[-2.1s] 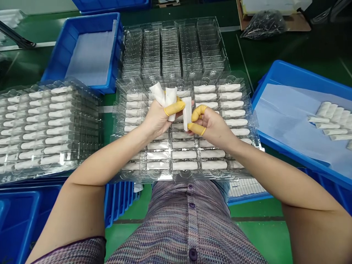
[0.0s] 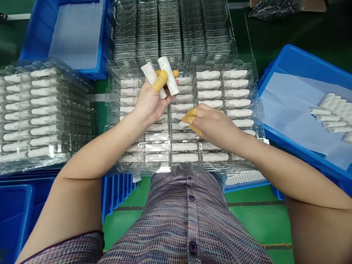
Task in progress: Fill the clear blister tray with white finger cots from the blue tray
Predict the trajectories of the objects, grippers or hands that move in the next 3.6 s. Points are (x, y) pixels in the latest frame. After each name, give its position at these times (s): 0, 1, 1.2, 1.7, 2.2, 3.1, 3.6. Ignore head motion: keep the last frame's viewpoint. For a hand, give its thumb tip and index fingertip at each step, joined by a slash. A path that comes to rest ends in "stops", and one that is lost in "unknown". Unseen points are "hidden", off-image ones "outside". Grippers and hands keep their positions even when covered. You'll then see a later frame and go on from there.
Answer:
white finger cot: (168, 76) (189, 88) (189, 87) (186, 102) (189, 117) (182, 116) (182, 116)
white finger cot: (153, 78) (166, 85) (169, 87) (169, 89) (156, 81) (179, 86) (190, 93)
left hand: (170, 65)/(169, 71) (192, 83)/(188, 83) (195, 85)/(192, 77) (191, 87)/(188, 79) (177, 69)/(175, 70) (179, 70)/(176, 71) (192, 93)/(193, 77)
right hand: (191, 123)/(184, 123) (194, 100)/(191, 101) (193, 104)/(199, 106) (192, 105)/(189, 104) (191, 127)/(191, 118) (188, 125)/(189, 129) (192, 113)/(199, 112)

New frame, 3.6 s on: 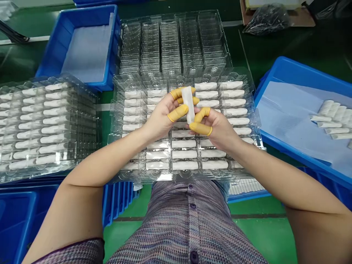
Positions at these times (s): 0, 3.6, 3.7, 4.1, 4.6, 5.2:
right hand: (189, 123)/(197, 121) (308, 121)/(319, 121) (308, 122)/(317, 121) outside (188, 130)/(173, 108) (179, 114)/(181, 106)

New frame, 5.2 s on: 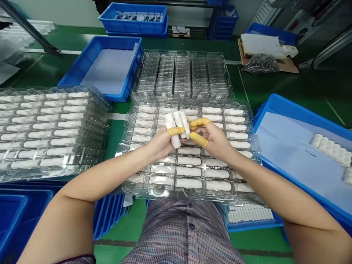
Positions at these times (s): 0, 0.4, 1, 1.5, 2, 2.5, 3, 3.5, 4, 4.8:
white finger cot: (185, 124) (189, 125) (187, 128) (189, 129) (191, 131) stops
white finger cot: (179, 124) (180, 122) (176, 121) (177, 120) (172, 111) (187, 122) (186, 127) (190, 123) hidden hidden
white finger cot: (172, 127) (171, 123) (167, 119) (168, 119) (155, 109) (168, 114) (171, 115) (167, 113) (185, 121) (184, 124)
white finger cot: (174, 137) (173, 134) (171, 132) (172, 132) (162, 123) (169, 126) (172, 130) (167, 125) (176, 130) (168, 130)
left hand: (188, 129)/(188, 117) (193, 128)/(186, 125) (190, 123)/(184, 119) (190, 123)/(187, 121) (172, 101)/(167, 106) (190, 121)/(183, 111) (188, 122)/(188, 111) (176, 106)/(176, 108) (184, 116)/(188, 111) (185, 115)/(186, 114)
right hand: (189, 134)/(191, 127) (188, 136)/(192, 122) (190, 137)/(187, 128) (192, 135)/(186, 135) (197, 134)/(195, 129) (191, 131)/(192, 134) (192, 132)/(191, 132) (197, 125)/(192, 121) (182, 131)/(186, 130) (189, 128)/(188, 129)

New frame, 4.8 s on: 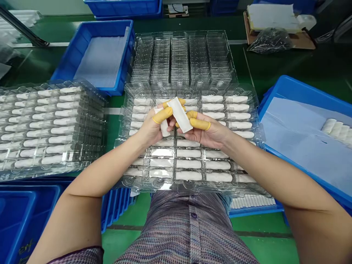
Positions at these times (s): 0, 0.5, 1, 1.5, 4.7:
white finger cot: (180, 114) (189, 102) (187, 107) (189, 106) hidden
white finger cot: (163, 122) (160, 114) (174, 111) (173, 111) hidden
left hand: (179, 104)/(182, 103) (152, 87)/(160, 103) (168, 97)/(164, 105) (173, 102)/(171, 93) unknown
right hand: (185, 119)/(185, 120) (196, 106)/(193, 99) (191, 107)/(189, 108) (175, 124)/(185, 122) outside

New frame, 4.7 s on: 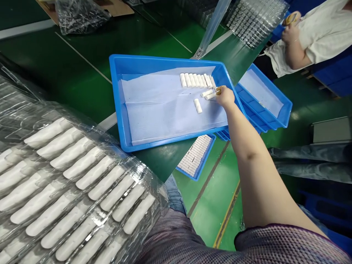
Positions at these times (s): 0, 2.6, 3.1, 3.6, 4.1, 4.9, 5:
bunch of white finger cots: (210, 94) (192, 112) (202, 108) (199, 110) (174, 104) hidden hidden
blue tray with paper liner: (175, 101) (175, 101) (175, 101) (175, 101) (175, 101) (175, 101) (182, 104)
right hand: (218, 96)/(217, 91) (195, 120)/(184, 110) (205, 115)/(197, 102) (203, 119)/(189, 110) (169, 126)/(165, 74) (101, 154)/(68, 131) (166, 139)/(157, 129)

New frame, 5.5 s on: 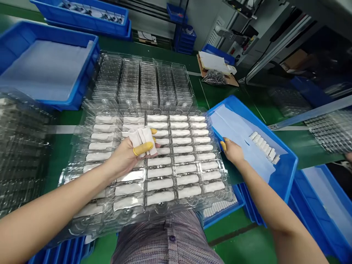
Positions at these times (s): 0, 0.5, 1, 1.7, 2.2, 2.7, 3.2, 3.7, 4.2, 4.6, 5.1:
bunch of white finger cots: (143, 142) (141, 136) (145, 148) (163, 148) (160, 144) (145, 139) (144, 138) (137, 135) (131, 132) (136, 134) (135, 132)
blue tray with paper liner: (251, 147) (244, 140) (241, 140) stops
left hand: (157, 143)/(156, 134) (155, 146)/(153, 135) (156, 149)/(148, 149) (164, 161)/(160, 134) (155, 146)/(154, 128) (160, 145)/(158, 137) (155, 141)/(150, 136) (158, 142)/(150, 132) (149, 133)/(142, 126) (154, 138)/(141, 132) (148, 133)/(135, 128)
right hand: (221, 142)/(222, 141) (204, 106)/(199, 109) (149, 154)/(131, 143) (146, 127)/(150, 136) unknown

